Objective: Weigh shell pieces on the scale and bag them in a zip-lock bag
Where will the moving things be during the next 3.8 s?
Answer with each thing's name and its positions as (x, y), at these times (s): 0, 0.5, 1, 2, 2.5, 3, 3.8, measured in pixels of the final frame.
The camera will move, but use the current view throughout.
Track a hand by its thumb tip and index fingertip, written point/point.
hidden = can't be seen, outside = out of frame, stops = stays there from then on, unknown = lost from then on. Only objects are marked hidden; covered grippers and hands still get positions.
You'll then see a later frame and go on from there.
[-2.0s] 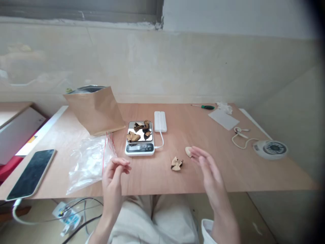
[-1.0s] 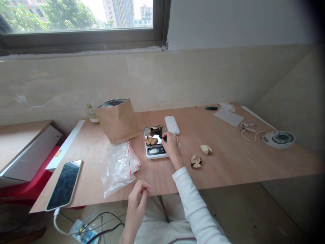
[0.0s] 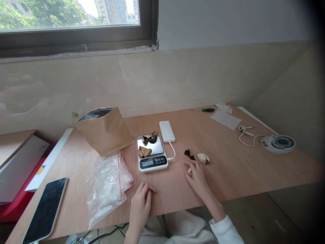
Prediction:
dark shell piece with tan patch: (189, 155) (189, 155) (189, 155) (189, 155) (189, 155) (182, 144) (154, 138)
beige lobed shell piece: (190, 171) (155, 145) stops
curved brown shell piece: (153, 138) (153, 138) (154, 137) (189, 167) stops
right hand: (186, 171)/(184, 164) (156, 145)/(157, 136) (158, 137)/(149, 136) (199, 167)/(192, 157) (197, 160)/(198, 151) (183, 146)/(182, 144) (172, 143)/(166, 141)

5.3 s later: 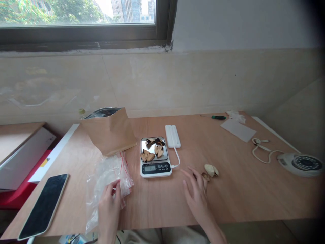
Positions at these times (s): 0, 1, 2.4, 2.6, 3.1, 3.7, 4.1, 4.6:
beige lobed shell piece: (159, 151) (159, 151) (137, 159) (136, 157) (139, 162) hidden hidden hidden
broad tan shell piece: (148, 156) (148, 156) (147, 156) (144, 157) (159, 145) (141, 164) hidden hidden
small dark shell piece: (150, 143) (150, 143) (150, 143) (150, 143) (150, 143) (150, 143) (148, 144) (145, 137)
clear zip-lock bag with red seal: (113, 178) (118, 169) (133, 159) (131, 159) (136, 161) (136, 162) (132, 161) (132, 161)
left hand: (121, 184)/(121, 182) (110, 182)/(107, 188) (125, 161)/(125, 165) (123, 162)/(122, 166) (129, 168)/(127, 170) (124, 166)/(123, 170) (120, 166)/(119, 170) (121, 165)/(121, 170)
right hand: (186, 182)/(182, 172) (161, 156)/(155, 150) (148, 157)/(144, 150) (143, 162)/(142, 154) (166, 152)/(168, 144) (158, 148)/(152, 144) (147, 146)/(142, 139) (144, 139)/(141, 138)

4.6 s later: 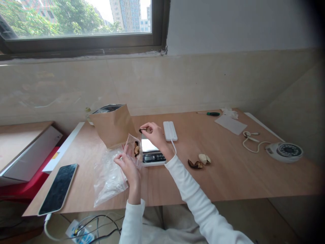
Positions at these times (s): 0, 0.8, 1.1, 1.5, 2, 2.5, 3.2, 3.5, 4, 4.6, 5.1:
dark shell piece with tan patch: hidden (160, 137) (151, 134) hidden hidden hidden hidden hidden hidden hidden hidden
small dark shell piece: (144, 129) (135, 143) hidden hidden hidden hidden hidden hidden hidden hidden hidden
clear zip-lock bag with red seal: (133, 149) (131, 149) (133, 150) (135, 150) (145, 149) (161, 154) (164, 165) (164, 166) (164, 166) (167, 168) (165, 171)
right hand: (143, 131)/(141, 130) (160, 138)/(157, 135) (147, 136)/(146, 133) (142, 139)/(141, 138) (151, 151)/(145, 144) (175, 148)/(163, 142) (179, 151)/(173, 151) (184, 152)/(178, 153) (184, 153)/(176, 151) (187, 158)/(183, 158) (178, 160)/(175, 159)

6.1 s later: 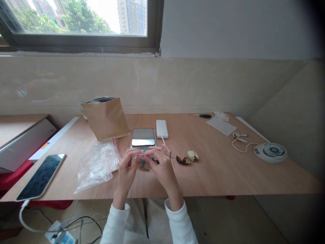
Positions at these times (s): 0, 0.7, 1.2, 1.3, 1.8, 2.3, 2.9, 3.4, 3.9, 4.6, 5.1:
curved brown shell piece: (183, 161) (183, 161) (183, 161) (183, 161) (183, 161) (183, 161) (183, 161) (183, 161) (173, 149) (136, 136) (135, 134)
pale cream shell piece: (192, 156) (192, 156) (192, 156) (192, 156) (192, 156) (192, 156) (192, 156) (192, 156) (169, 145) (142, 133) (143, 132)
clear zip-lock bag with red seal: (145, 161) (146, 161) (145, 163) (146, 164) (145, 160) (147, 159) (190, 134) (186, 138) stops
left hand: (140, 157)/(142, 156) (139, 154)/(141, 153) (138, 154)/(138, 155) (138, 155)/(138, 155) (129, 151)/(132, 153) (126, 150)/(133, 151) (122, 150)/(127, 146) (115, 150)/(119, 148) (111, 150)/(114, 150) (93, 152)/(99, 149) (97, 103)/(78, 97)
right hand: (144, 156)/(144, 157) (151, 153)/(149, 157) (150, 154)/(148, 158) (153, 153)/(150, 157) (157, 153)/(156, 155) (159, 154)/(157, 149) (192, 134)/(196, 132) (189, 140)/(191, 134) (171, 150)/(172, 145) (138, 134)/(141, 126) (143, 143)/(141, 138)

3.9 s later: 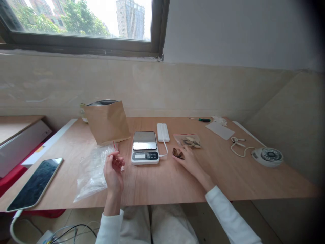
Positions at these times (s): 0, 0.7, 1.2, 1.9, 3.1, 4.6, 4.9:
curved brown shell piece: (178, 154) (140, 140) stops
pale cream shell piece: (170, 148) (146, 136) (150, 136) stops
brown kraft paper pouch: (108, 122) (108, 122) (109, 123) (112, 144) (115, 143) stops
left hand: (115, 155)/(117, 154) (95, 157)/(101, 153) (100, 105)/(81, 99) (95, 152)/(96, 150) (102, 153)/(101, 148) (98, 151)/(96, 148) (100, 153)/(98, 149)
right hand: (174, 155)/(174, 149) (141, 138)/(143, 129) (147, 147)/(144, 142) (111, 173)/(104, 165) (114, 152)/(111, 146) (146, 145)/(142, 141) (113, 159)/(106, 153)

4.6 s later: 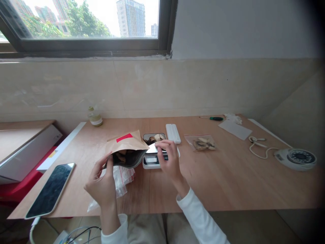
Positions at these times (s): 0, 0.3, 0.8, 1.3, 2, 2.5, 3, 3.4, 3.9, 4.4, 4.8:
brown kraft paper pouch: (125, 147) (126, 145) (126, 147) (126, 146) (124, 146) (122, 146) (121, 147) (121, 147) (120, 146) (118, 125) (118, 125)
rounded brown shell piece: hidden hidden hidden (125, 156) (119, 154) (153, 150) (150, 144) (151, 148) (151, 144) stops
left hand: (111, 157)/(108, 153) (112, 158)/(109, 154) (111, 160)/(108, 156) (110, 158)/(107, 154) (106, 153)/(101, 151) (105, 152)/(97, 150) (105, 153)/(97, 151) (105, 152)/(98, 151) (105, 153)/(99, 152) (103, 131)/(87, 128) (118, 149)/(115, 151)
right hand: (159, 149)/(155, 145) (126, 166)/(118, 159) (119, 157)/(116, 151) (125, 168)/(114, 162) (121, 166)/(111, 163) (151, 159)/(155, 147) (152, 147)/(147, 147) (160, 152)/(154, 149) (161, 155)/(153, 152) (180, 163)/(171, 165) (183, 162)/(175, 164)

